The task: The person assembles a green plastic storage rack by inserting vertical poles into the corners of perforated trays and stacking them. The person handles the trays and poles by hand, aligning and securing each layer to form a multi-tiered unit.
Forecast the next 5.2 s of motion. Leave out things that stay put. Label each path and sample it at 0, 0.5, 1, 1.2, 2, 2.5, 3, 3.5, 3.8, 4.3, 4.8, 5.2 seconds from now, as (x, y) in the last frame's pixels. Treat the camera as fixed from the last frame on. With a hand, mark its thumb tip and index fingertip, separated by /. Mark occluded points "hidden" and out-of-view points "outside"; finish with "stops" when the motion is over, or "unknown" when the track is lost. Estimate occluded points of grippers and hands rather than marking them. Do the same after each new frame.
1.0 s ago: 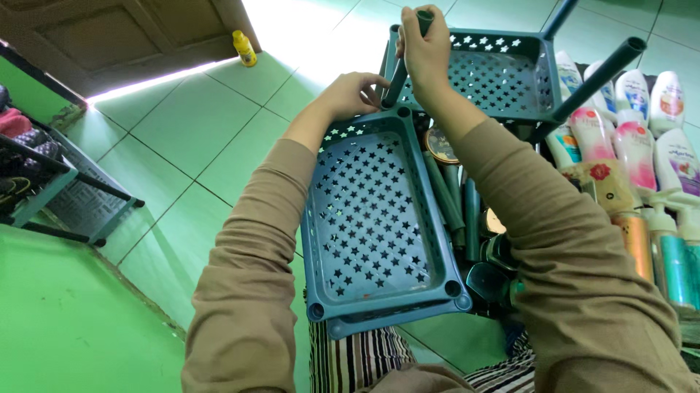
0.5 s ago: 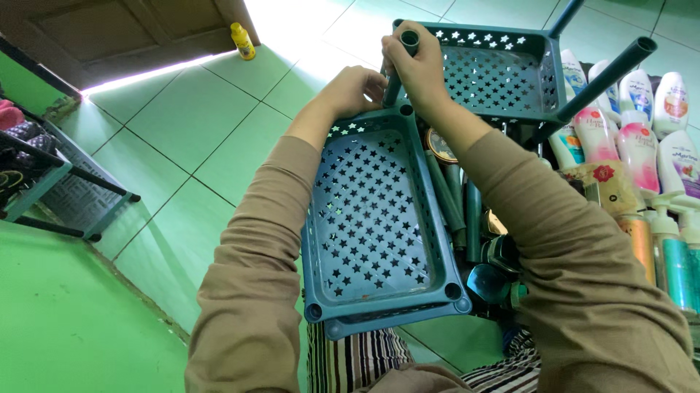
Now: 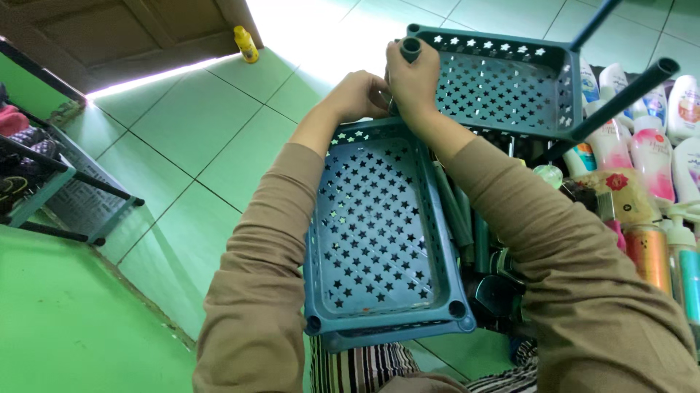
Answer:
green perforated tray with upright poles: (489, 87) (494, 84) (501, 95) (504, 93) (484, 85) (470, 72) (479, 73) (471, 74) (474, 72) (466, 74) (478, 83) (482, 81)
dark green plastic pole: (450, 199) (450, 199) (450, 199) (450, 199) (450, 199) (450, 199) (450, 199) (453, 203) (461, 186) (516, 87) (454, 28) outside
left hand: (385, 113)/(394, 99) (383, 109)/(388, 98) (384, 109)/(391, 100) (384, 109)/(393, 97) (394, 86)/(398, 58) (396, 92)/(393, 59) (393, 86)/(393, 59) (390, 87)/(388, 65) (390, 87)/(389, 67) (390, 88)/(390, 71) (403, 103)/(394, 82) (403, 112)/(398, 92)
right hand: (391, 44)/(393, 67) (376, 59)/(396, 66) (382, 43)/(389, 62) (383, 42)/(390, 58) (511, 142)/(505, 133) (512, 116)/(502, 106) (481, 146)/(482, 129) (430, 185)/(443, 164) (434, 177)/(454, 142) (486, 61)/(484, 54) outside outside

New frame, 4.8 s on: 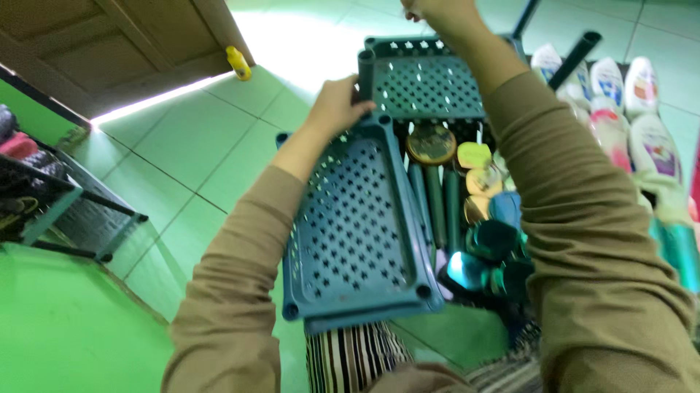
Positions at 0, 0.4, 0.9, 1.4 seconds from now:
dark green plastic pole: (402, 34) (374, 9) (364, 14) (365, 10)
right hand: (408, 5)/(407, 5) (371, 0)/(374, 2) (358, 13)/(364, 13) (357, 7)/(364, 6)

